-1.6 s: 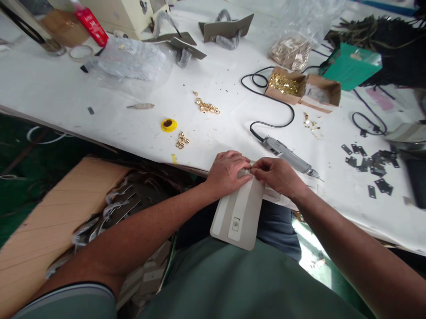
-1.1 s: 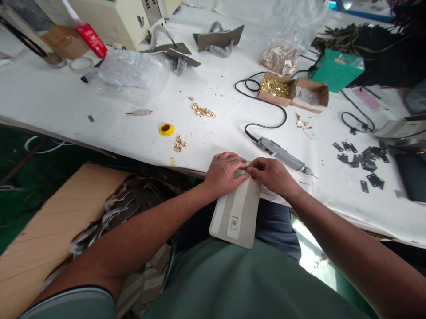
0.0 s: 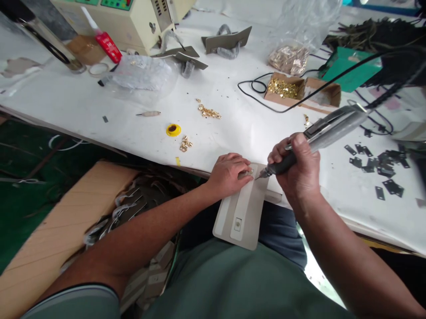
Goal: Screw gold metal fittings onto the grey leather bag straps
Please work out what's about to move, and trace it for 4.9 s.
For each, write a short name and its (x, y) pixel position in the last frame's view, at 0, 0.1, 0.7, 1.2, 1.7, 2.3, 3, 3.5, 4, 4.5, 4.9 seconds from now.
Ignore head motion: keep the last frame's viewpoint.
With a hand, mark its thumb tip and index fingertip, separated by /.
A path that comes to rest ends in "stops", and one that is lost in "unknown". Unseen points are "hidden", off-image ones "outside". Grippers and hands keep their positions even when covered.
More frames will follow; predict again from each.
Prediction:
grey electric screwdriver: (318, 138) (313, 141) (304, 142) (304, 144) (305, 145) (306, 146) hidden hidden (302, 148) (296, 144) (282, 155)
right hand: (296, 135)/(292, 149) (281, 138)/(283, 153) (267, 143)/(269, 157) (263, 147)/(269, 161) (265, 148)/(270, 161) (265, 150)/(268, 162) unknown

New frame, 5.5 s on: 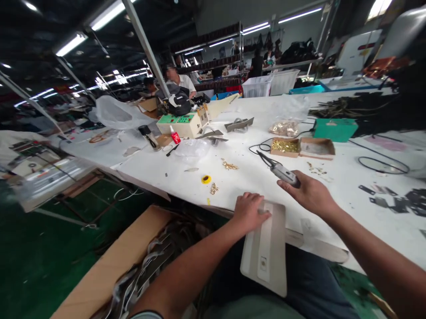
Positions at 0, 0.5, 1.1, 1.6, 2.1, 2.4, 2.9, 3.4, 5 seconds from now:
grey electric screwdriver: (284, 175) (296, 191) (301, 193) stops
grey leather panel with handle and gold rings: (266, 245) (268, 239) (273, 216) (272, 218) (262, 201) (262, 198) (265, 207) (265, 208) (274, 209)
left hand: (270, 216)/(266, 202) (269, 211)/(270, 198) (262, 212)/(250, 205) (265, 212)/(277, 219) (273, 218)/(277, 230) (274, 219)/(277, 230) (272, 214)/(278, 225) (271, 215)/(276, 224) unknown
right hand: (279, 183)/(285, 180) (292, 200)/(292, 194) (292, 224)/(283, 211) (287, 248)/(284, 227) (279, 222)/(278, 217) (283, 224)/(284, 223) (282, 230)/(276, 222) (283, 230)/(278, 221) (280, 210)/(276, 207)

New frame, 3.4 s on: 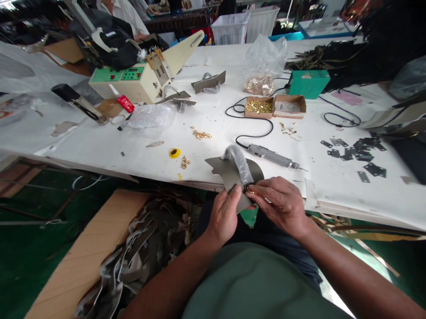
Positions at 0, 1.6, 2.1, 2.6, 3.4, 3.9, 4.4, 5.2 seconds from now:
grey leather panel with handle and gold rings: (235, 178) (244, 179) (247, 189) (254, 205) (280, 190) outside hidden hidden
right hand: (252, 197)/(248, 190) (250, 180)/(246, 176) unknown

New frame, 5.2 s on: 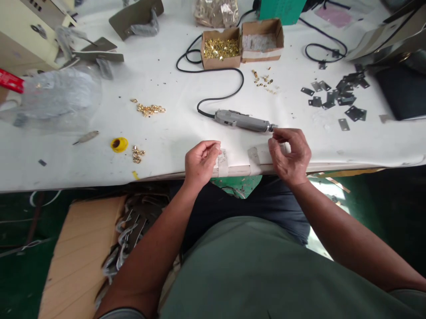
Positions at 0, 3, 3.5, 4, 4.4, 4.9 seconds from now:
grey leather panel with wrapped handle: (93, 47) (93, 47) (95, 75) outside (194, 163) (160, 198)
dark grey leather panel with wrapped handle: (101, 56) (125, 63) (137, 63) stops
right hand: (273, 141)/(273, 133) (105, 85)/(107, 85) (77, 72)/(82, 63) outside (153, 153)/(176, 155) (119, 165)/(130, 159)

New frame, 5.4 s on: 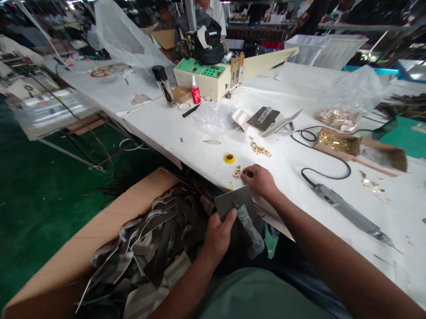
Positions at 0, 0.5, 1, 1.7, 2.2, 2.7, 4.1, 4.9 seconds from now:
grey leather panel with wrapped handle: (240, 222) (243, 210) (272, 219) (300, 228) (311, 233) (309, 228) (296, 247) (293, 242)
small gold ring fitting: (242, 173) (262, 194) (279, 208) (313, 222) (318, 223) hidden hidden hidden
left hand: (236, 209)/(238, 206) (242, 207)/(242, 200) (274, 218)/(270, 214) (302, 233)/(299, 228) (319, 256)/(323, 233) (326, 278)/(307, 208) (298, 212)/(302, 207) (295, 208)/(298, 204)
right hand: (244, 176)/(242, 175) (264, 199)/(263, 197) (282, 214)/(279, 210) (316, 229)/(316, 232) (325, 233)/(318, 229) (324, 238)/(312, 230) (301, 211)/(306, 216) (406, 200)/(399, 196)

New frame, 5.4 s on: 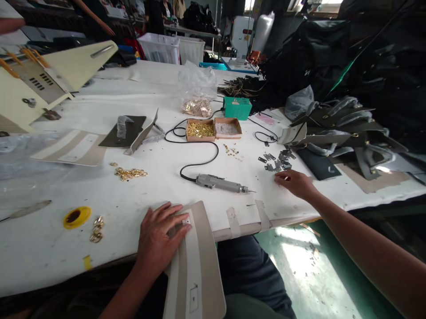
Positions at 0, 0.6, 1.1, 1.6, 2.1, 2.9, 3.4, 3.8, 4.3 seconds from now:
grey leather panel with wrapped handle: (194, 266) (194, 266) (194, 264) (195, 260) (192, 248) (192, 244) stops
right hand: (277, 178)/(276, 177) (275, 176)/(273, 177) (253, 158)/(252, 160) (244, 158)/(244, 163) (243, 158)/(242, 158) (286, 163)/(284, 162) (277, 164)/(279, 157) (279, 163)/(278, 160) (282, 155)/(284, 153)

